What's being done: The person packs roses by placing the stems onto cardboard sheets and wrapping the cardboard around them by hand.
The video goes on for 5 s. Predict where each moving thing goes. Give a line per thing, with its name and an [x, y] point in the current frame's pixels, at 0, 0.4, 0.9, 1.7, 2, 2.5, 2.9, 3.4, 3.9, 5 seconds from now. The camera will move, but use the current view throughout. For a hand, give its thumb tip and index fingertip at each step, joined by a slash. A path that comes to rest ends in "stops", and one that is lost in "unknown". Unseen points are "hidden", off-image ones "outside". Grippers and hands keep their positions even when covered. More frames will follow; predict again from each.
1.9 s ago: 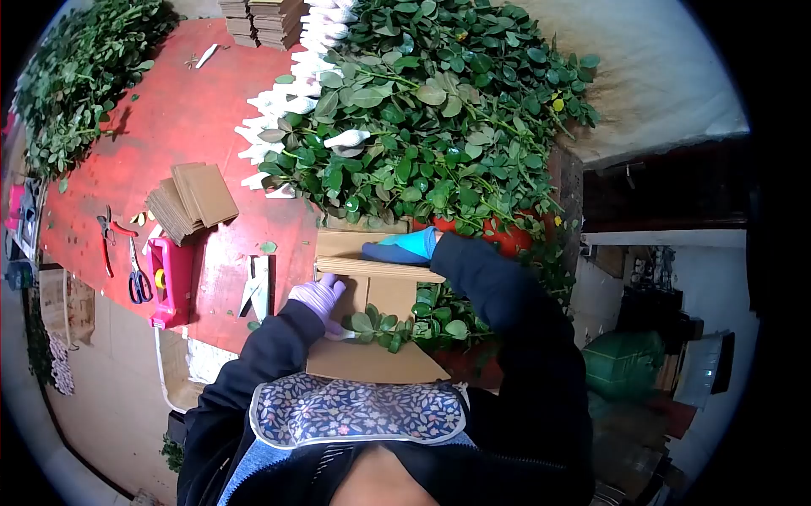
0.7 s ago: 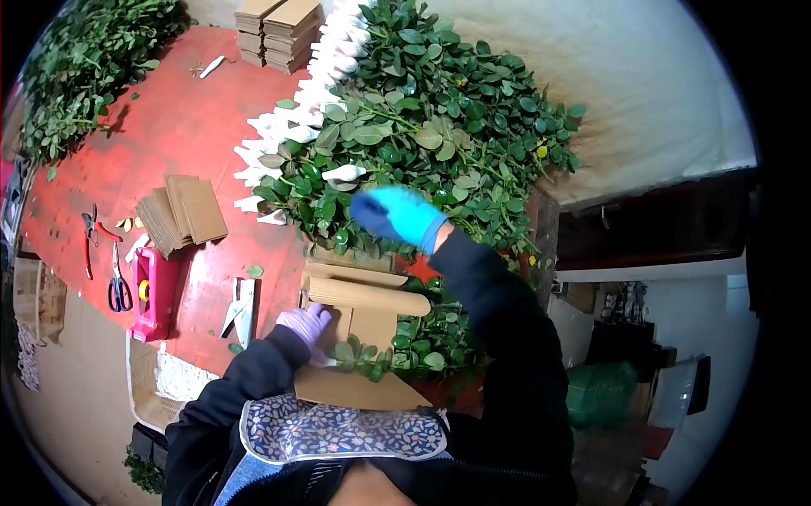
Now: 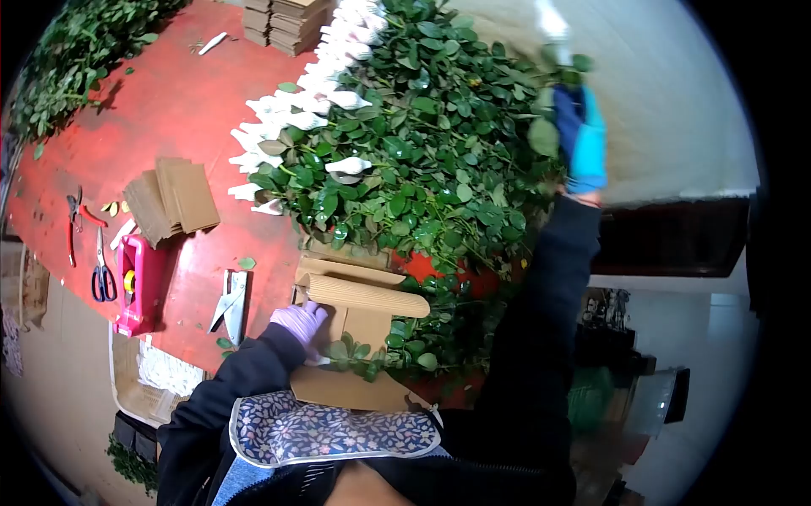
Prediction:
bunch of long-stemmed roses: [564, 101] [467, 145] [428, 143] [495, 123] [441, 192] [322, 198] [361, 257] [309, 207] [324, 216] [641, 340]
right hand: [552, 93]/[553, 79] [448, 150]/[448, 143] [404, 142]/[406, 135] [478, 115]/[479, 111] [428, 196]/[423, 182] [282, 195]/[278, 169] [333, 269]/[328, 246] [286, 222]/[289, 203] [312, 226]/[312, 203] [647, 351]/[669, 331]

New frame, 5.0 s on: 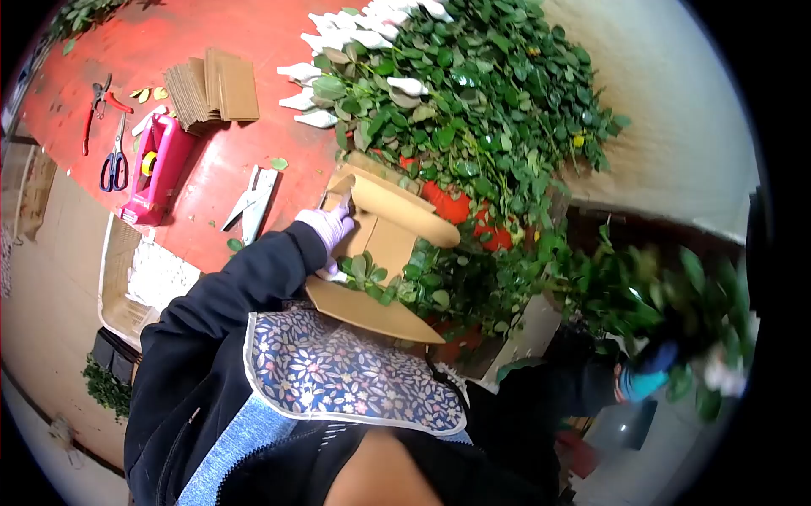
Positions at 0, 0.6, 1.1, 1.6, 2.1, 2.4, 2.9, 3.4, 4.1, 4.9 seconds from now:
bunch of long-stemmed roses: [653, 310] [416, 269] [417, 264] [409, 270] [419, 266] [415, 261] [420, 261] [542, 294] [552, 309] [426, 269]
left hand: [328, 270]/[345, 226] [339, 264]/[349, 229] [331, 251]/[329, 226] [336, 251]/[348, 217] [341, 246]/[351, 230] [338, 242]/[338, 231] [341, 248]/[358, 231] [340, 246]/[356, 229] [339, 245]/[359, 230] [338, 249]/[362, 239]
right hand: [657, 321]/[677, 308] [409, 281]/[407, 259] [410, 273]/[415, 248] [406, 274]/[404, 249] [416, 267]/[416, 245] [409, 266]/[404, 236] [412, 267]/[404, 240] [579, 291]/[588, 279] [584, 325]/[586, 306] [398, 241]/[388, 220]

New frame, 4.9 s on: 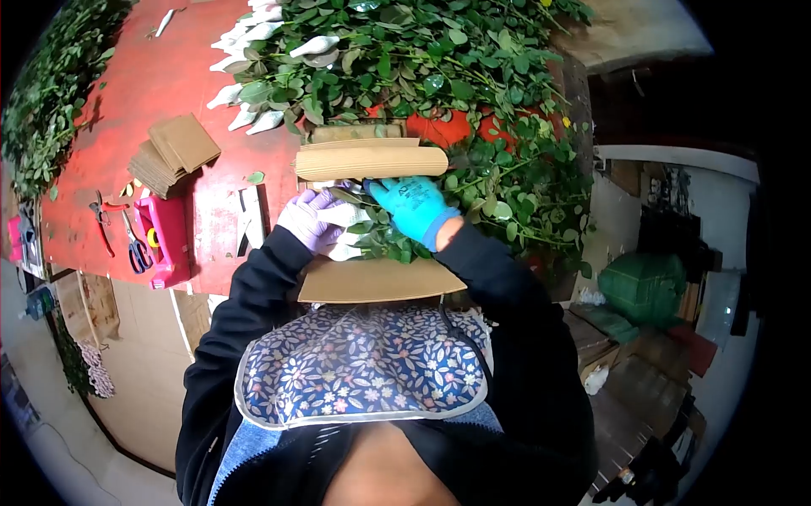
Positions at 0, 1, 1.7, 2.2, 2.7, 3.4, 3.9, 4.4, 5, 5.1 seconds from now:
right hand: [394, 196]/[372, 180] [484, 226]/[484, 201] [490, 201]/[489, 179] [502, 199]/[501, 188] [479, 212]/[475, 193] [413, 236]/[410, 223] [379, 238]/[386, 231] [365, 243]/[373, 237] [370, 241]/[374, 232] [375, 241]/[378, 234]

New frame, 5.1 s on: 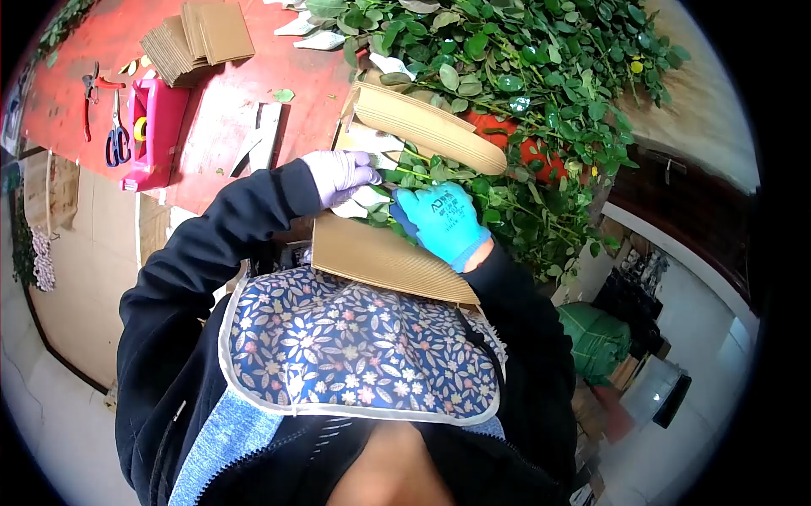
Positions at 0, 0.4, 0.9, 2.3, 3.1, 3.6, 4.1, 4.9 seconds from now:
bunch of long-stemmed roses: [466, 200] [468, 197] [468, 201] [490, 203] [475, 200] [471, 196] [469, 197] [489, 209]
left hand: [356, 192]/[378, 182] [364, 181]/[390, 172] [373, 178]/[389, 159] [359, 177]/[374, 169] [360, 176]/[373, 169] [361, 182]/[375, 175] [369, 194]/[384, 181] [341, 187]/[368, 175]
right hand: [399, 209]/[405, 204] [407, 211]/[413, 205] [406, 211]/[415, 207] [394, 206]/[397, 205] [425, 214]/[425, 209] [401, 207]/[400, 204] [396, 204]/[397, 203] [507, 256]/[515, 247]

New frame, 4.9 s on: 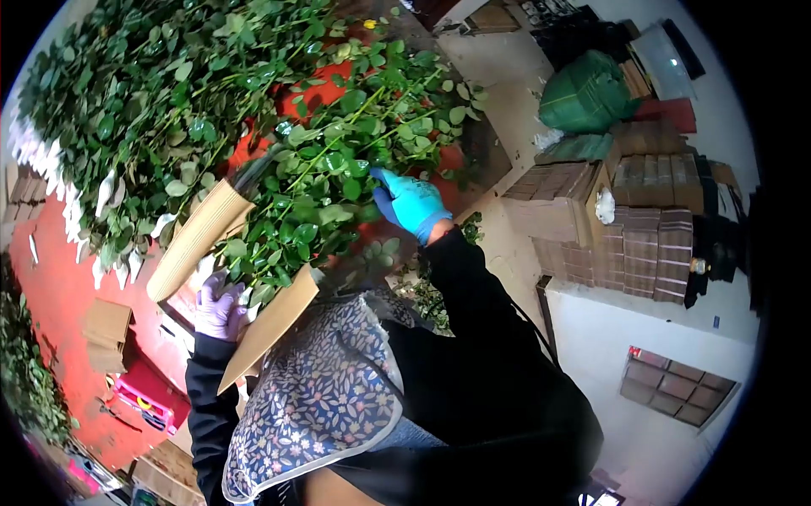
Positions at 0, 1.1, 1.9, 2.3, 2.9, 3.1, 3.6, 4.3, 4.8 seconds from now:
bunch of long-stemmed roses: [317, 190] [256, 248] [274, 236] [270, 242] [263, 251] [248, 266] [268, 243] stops
white mesh bud sleeves: hidden [239, 318] [254, 316] [229, 335] [233, 320] [239, 308] [231, 322] [217, 319] [211, 338]
left hand: [239, 310]/[238, 286] [229, 316]/[220, 304] [247, 329]/[243, 326] [217, 346]/[216, 350] [238, 327]/[227, 314] [239, 317]/[234, 312] [226, 332]/[222, 326] [211, 324]/[213, 327] [200, 342]/[206, 344]
right hand: [375, 193]/[375, 174] [294, 221]/[279, 210] [266, 303]/[269, 295] [266, 302]/[268, 295] [263, 307]/[268, 298] [242, 310]/[246, 298] [256, 292]/[260, 284] [249, 284]/[245, 277] [252, 286]/[252, 277]

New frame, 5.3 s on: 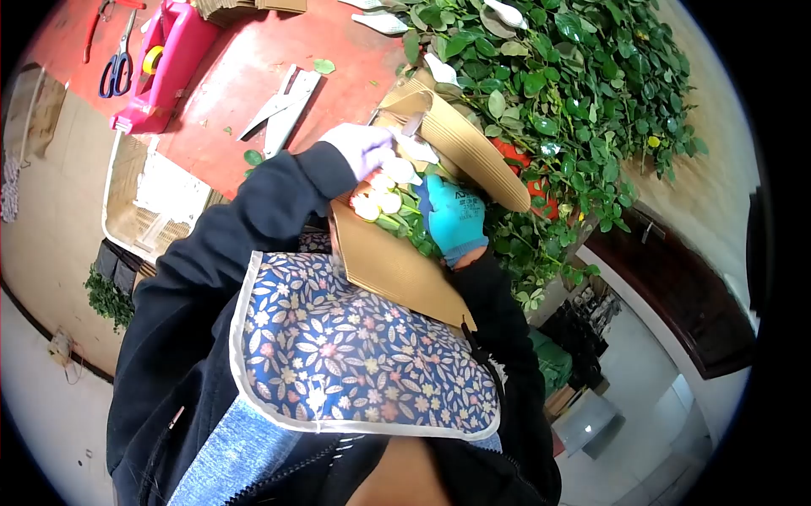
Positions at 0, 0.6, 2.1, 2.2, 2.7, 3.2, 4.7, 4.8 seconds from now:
white mesh bud sleeves: [390, 154] [333, 109] [158, 231] hidden hidden hidden hidden hidden
left hand: [384, 153]/[380, 148] [332, 118]/[333, 112] [156, 262]/[150, 237] [175, 242]/[171, 229] [390, 180]/[392, 177] [394, 169]/[409, 164] [351, 222]/[369, 222] [350, 223]/[370, 224]
right hand: [421, 188]/[430, 193] [422, 201]/[427, 190] [448, 192]/[459, 169] [444, 205]/[449, 181] [411, 218]/[420, 209] [410, 214]/[420, 205] [401, 205]/[413, 205] [404, 202]/[413, 201]

